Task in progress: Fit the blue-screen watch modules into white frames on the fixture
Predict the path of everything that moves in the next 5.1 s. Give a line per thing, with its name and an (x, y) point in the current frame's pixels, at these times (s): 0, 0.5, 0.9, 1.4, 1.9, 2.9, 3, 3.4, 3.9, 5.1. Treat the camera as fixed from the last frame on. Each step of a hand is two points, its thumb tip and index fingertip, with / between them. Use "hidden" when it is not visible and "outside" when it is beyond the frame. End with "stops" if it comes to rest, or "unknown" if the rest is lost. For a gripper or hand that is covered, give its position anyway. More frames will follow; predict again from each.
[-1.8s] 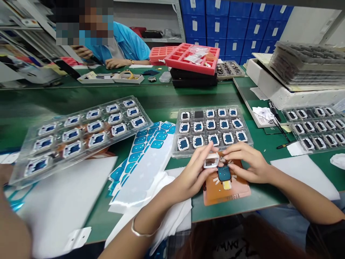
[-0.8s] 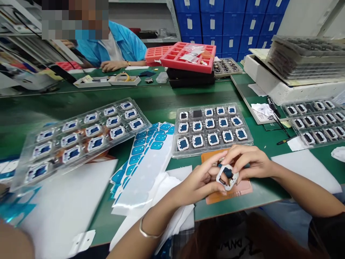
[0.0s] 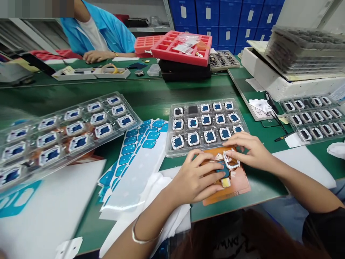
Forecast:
white watch frame with blue module: (231, 160) (230, 160) (222, 169) (222, 169) (223, 170) (235, 177) (249, 163) (203, 106) hidden (192, 110)
blue adhesive film piece: (223, 169) (223, 169) hidden hidden hidden (234, 178) (247, 165) hidden hidden hidden
left hand: (223, 187)/(225, 177) (222, 183)/(220, 174) (223, 183)/(219, 158) (222, 182)/(219, 159) (227, 189)/(225, 159) (228, 198)/(230, 156) (228, 198)/(227, 152) (224, 195)/(227, 179) (227, 188)/(227, 175) (227, 182)/(229, 173)
right hand: (227, 154)/(224, 150) (237, 167)/(232, 161) (231, 175)/(228, 171) (229, 180)/(227, 169) (227, 179)/(226, 167) (243, 198)/(234, 164) (253, 182)/(242, 151) (200, 115)/(198, 104) (173, 117)/(171, 111) (148, 145)/(143, 139)

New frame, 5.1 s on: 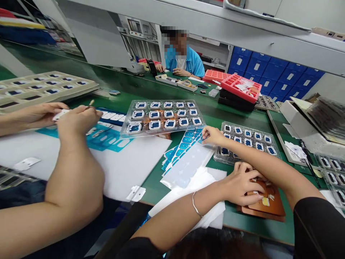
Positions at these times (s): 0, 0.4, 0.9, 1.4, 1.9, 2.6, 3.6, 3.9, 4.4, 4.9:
white watch frame with blue module: (227, 128) (227, 128) (227, 128) (227, 128) (227, 128) (229, 127) (272, 180) (271, 179) (270, 179) (267, 187)
blue adhesive film piece: hidden (266, 168) (261, 187) (264, 191) (262, 191) (262, 191) (262, 191) (262, 191) (262, 191) hidden
left hand: (263, 201)/(264, 194) (264, 197)/(263, 193) (257, 185)/(259, 189) (261, 194)/(263, 191) (264, 204)/(265, 195) (262, 210)/(263, 194) (263, 206)/(263, 192) (260, 206)/(262, 193) (260, 194)/(262, 192) (264, 199)/(263, 179)
right hand: (203, 144)/(203, 138) (272, 173)/(270, 176) (276, 196)/(268, 200) (281, 191)/(274, 195) (280, 168)/(274, 175) (226, 132)/(225, 130) (278, 192)/(271, 183) (276, 189)/(271, 182) (273, 189)/(271, 179) (271, 196)/(269, 186)

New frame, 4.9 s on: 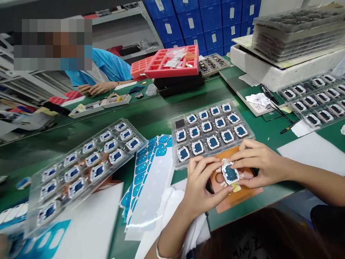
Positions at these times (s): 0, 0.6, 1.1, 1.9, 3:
white watch frame with blue module: (230, 173) (230, 173) (232, 176) (241, 160) (231, 176)
blue adhesive film piece: hidden hidden (232, 176) (239, 159) (231, 175)
left hand: (234, 186)/(225, 165) (231, 184)/(224, 167) (237, 205)/(230, 159) (229, 191)/(224, 158) (237, 186)/(231, 160)
right hand: (237, 181)/(232, 172) (236, 182)/(233, 172) (239, 184)/(231, 162) (250, 170)/(228, 153) (224, 171)/(225, 173)

